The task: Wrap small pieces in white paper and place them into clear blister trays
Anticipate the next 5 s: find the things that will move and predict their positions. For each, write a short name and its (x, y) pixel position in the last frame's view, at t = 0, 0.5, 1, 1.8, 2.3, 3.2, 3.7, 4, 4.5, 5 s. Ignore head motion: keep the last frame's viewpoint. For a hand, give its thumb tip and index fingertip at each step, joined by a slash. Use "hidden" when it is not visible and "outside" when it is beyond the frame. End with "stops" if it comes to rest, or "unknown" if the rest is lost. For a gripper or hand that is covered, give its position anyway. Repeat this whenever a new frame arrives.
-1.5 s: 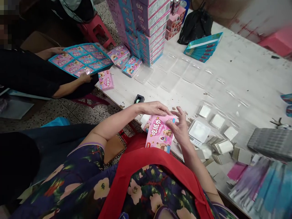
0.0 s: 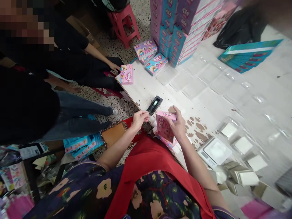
pink printed carton: (165, 125) (169, 129) (185, 119) (194, 156) (211, 180) (202, 136) (184, 144) (175, 142) (172, 143) (169, 142)
clear blister tray with white paper: (229, 130) (229, 130) (229, 130) (229, 130) (224, 125) hidden hidden hidden hidden hidden
left hand: (150, 114)/(150, 115) (173, 127)/(173, 116) (177, 139)/(176, 136) (227, 126)/(223, 117) (221, 133)/(226, 119) (196, 147)/(209, 133) (200, 141)/(195, 118) (191, 129)/(187, 131) (187, 133)/(189, 131) (177, 128)/(178, 127)
right hand: (162, 118)/(170, 107) (172, 123)/(178, 115) (181, 126)/(188, 115) (199, 159)/(220, 157) (222, 187)/(236, 184) (208, 153)/(225, 132) (210, 152)/(207, 134) (196, 137)/(193, 137) (189, 136)/(188, 132) (181, 130)/(179, 128)

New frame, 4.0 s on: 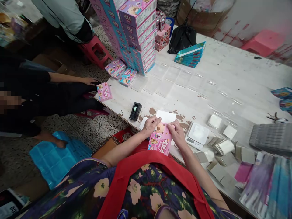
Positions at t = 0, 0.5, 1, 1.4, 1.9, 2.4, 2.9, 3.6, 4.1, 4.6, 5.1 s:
pink printed carton: (161, 137) (156, 139) (155, 139) (154, 133) (150, 134) (144, 121) (147, 121) (114, 103) stops
pink printed carton: (158, 136) (158, 136) (158, 136) (158, 136) (158, 136) (158, 136) (158, 136) (157, 133) (164, 127) (162, 130) (160, 136)
left hand: (161, 119)/(161, 122) (157, 123)/(160, 122) (150, 122)/(153, 122) (131, 116)/(131, 115) (132, 119)/(133, 120) (130, 118)/(131, 115) (140, 123)/(137, 114) (148, 126)/(144, 124) (152, 123)/(152, 124) (161, 130)/(161, 119) (160, 114)/(160, 113)
right hand: (168, 125)/(167, 126) (160, 125)/(161, 123) (155, 123)/(155, 122) (138, 122)/(141, 115) (136, 130)/(136, 119) (136, 121)/(143, 108) (147, 108)/(148, 103) (168, 133)/(168, 135) (168, 125)/(167, 127) (161, 122)/(177, 109) (168, 118)/(169, 116)

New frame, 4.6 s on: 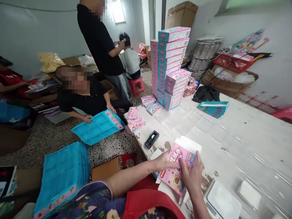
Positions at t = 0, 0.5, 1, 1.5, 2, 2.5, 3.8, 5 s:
pink printed carton: (179, 166) (175, 174) (172, 172) (173, 168) (157, 168) (161, 167) (205, 185) outside
clear blister tray with white paper: (250, 195) (250, 195) (250, 195) (250, 195) (250, 195) (250, 195) (250, 195) (230, 180)
left hand: (180, 165)/(181, 153) (180, 148)/(179, 148) (183, 150)/(188, 150) (171, 142)/(173, 142) (149, 143)/(149, 142) unknown
right hand: (180, 157)/(198, 150) (187, 156)/(188, 154) (181, 155)/(194, 147) (182, 146)/(181, 147) (148, 156)/(150, 145) (152, 149)/(157, 140) (198, 190)/(225, 188) outside

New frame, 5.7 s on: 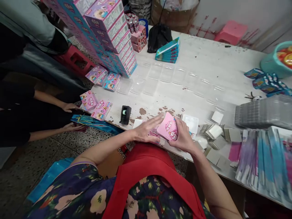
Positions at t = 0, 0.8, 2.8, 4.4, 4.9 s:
pink printed carton: (168, 128) (146, 145) (121, 129) hidden hidden
left hand: (160, 142)/(167, 119) (148, 120)/(148, 120) (117, 125)/(118, 127) (190, 142)/(189, 138) (242, 203)/(233, 195)
right hand: (169, 139)/(174, 116) (159, 126)/(161, 122) (124, 124)/(130, 112) (223, 196)/(221, 192) outside

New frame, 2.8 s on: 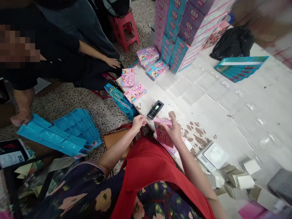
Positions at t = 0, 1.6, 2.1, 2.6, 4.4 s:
pink printed carton: (164, 131) hidden hidden (140, 93) (140, 93)
left hand: (148, 117)/(148, 120) (221, 181)/(218, 174) outside outside outside
right hand: (159, 123)/(168, 113) outside outside outside unknown

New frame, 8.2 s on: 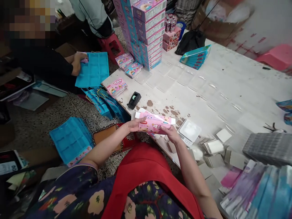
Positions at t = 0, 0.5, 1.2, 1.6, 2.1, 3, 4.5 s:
pink printed carton: (155, 123) (162, 117) (147, 113) (142, 111) (135, 107) (129, 107) (206, 129)
left hand: (147, 118)/(152, 122) (155, 120)/(156, 117) (159, 102)/(160, 104) (153, 104)/(157, 102) (136, 96)/(141, 98) unknown
right hand: (160, 127)/(157, 124) (163, 118)/(173, 113) (160, 107)/(170, 105) (152, 106)/(168, 99) (146, 99)/(151, 100) (132, 105)/(138, 99) (174, 136)/(199, 140)

